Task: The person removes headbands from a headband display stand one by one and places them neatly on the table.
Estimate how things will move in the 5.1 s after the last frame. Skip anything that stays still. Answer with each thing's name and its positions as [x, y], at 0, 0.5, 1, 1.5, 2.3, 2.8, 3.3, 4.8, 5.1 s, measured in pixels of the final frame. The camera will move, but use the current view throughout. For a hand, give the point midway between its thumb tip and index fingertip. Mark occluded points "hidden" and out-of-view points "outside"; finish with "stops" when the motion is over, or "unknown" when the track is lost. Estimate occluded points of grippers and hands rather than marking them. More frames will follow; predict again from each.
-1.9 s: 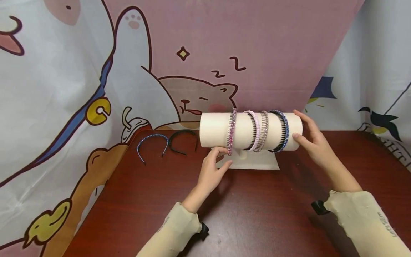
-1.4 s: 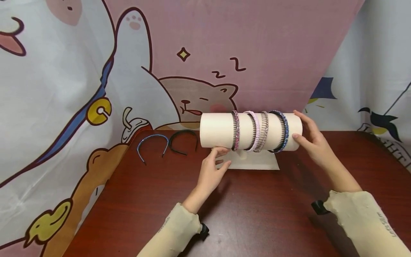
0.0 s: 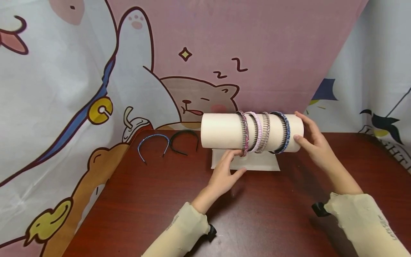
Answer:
magenta beaded black headband: [245, 133] [233, 133] [222, 130] [212, 127] [190, 125] [173, 131] [168, 139] [177, 167] [177, 171]
left hand: [249, 161] [236, 158] [226, 152] [214, 146] [189, 137] [168, 139] [157, 145] [164, 164] [165, 169]

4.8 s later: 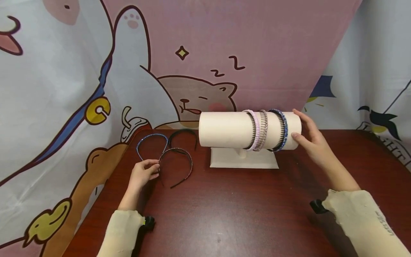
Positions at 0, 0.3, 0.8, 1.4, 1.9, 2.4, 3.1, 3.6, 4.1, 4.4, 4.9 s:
left hand: [162, 164] [164, 168] [165, 169] [166, 165] [164, 168] [163, 166] [163, 158] [166, 154] [173, 151] [178, 150] [188, 147]

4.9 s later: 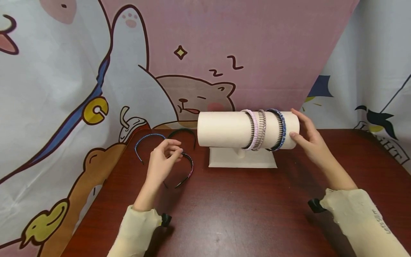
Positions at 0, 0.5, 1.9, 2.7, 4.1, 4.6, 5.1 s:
light pink headband: [254, 130] [254, 130] [254, 130] [257, 131] [226, 126] [216, 125] [205, 126]
left hand: [186, 147] [199, 143] [253, 154] [260, 155] [227, 140] [217, 138] [204, 136]

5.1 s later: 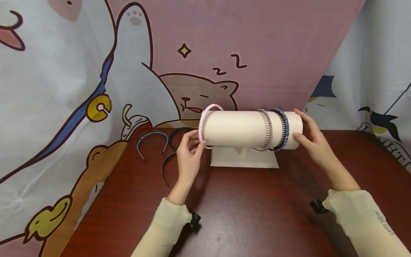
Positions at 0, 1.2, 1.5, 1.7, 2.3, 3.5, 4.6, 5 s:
light pink headband: [207, 125] [173, 127] [164, 130] [159, 132] [147, 145] [137, 164] [143, 178] [141, 175]
left hand: [207, 135] [166, 133] [154, 136] [148, 138] [132, 144] [123, 155] [132, 172] [131, 170]

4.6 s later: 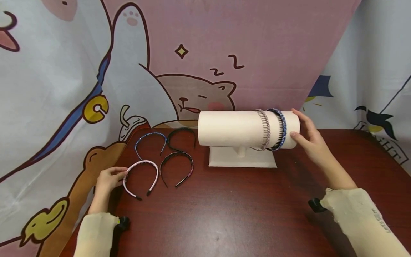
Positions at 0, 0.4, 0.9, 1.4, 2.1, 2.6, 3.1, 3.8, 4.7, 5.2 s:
left hand: [130, 173] [129, 171] [127, 171] [127, 174] [130, 177] [128, 174] [127, 167] [136, 157] [155, 144] [166, 138]

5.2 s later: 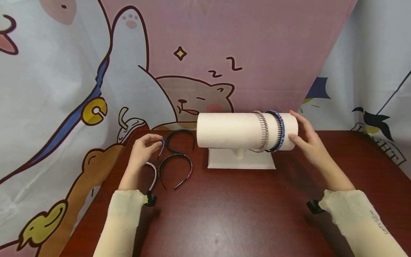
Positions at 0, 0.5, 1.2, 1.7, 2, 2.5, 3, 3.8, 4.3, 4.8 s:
left hand: [165, 139] [184, 130] [204, 123] stops
right hand: [295, 123] [296, 123] [296, 123] [296, 124] [299, 127] [308, 136] [290, 154] [279, 153] [281, 153] [284, 154]

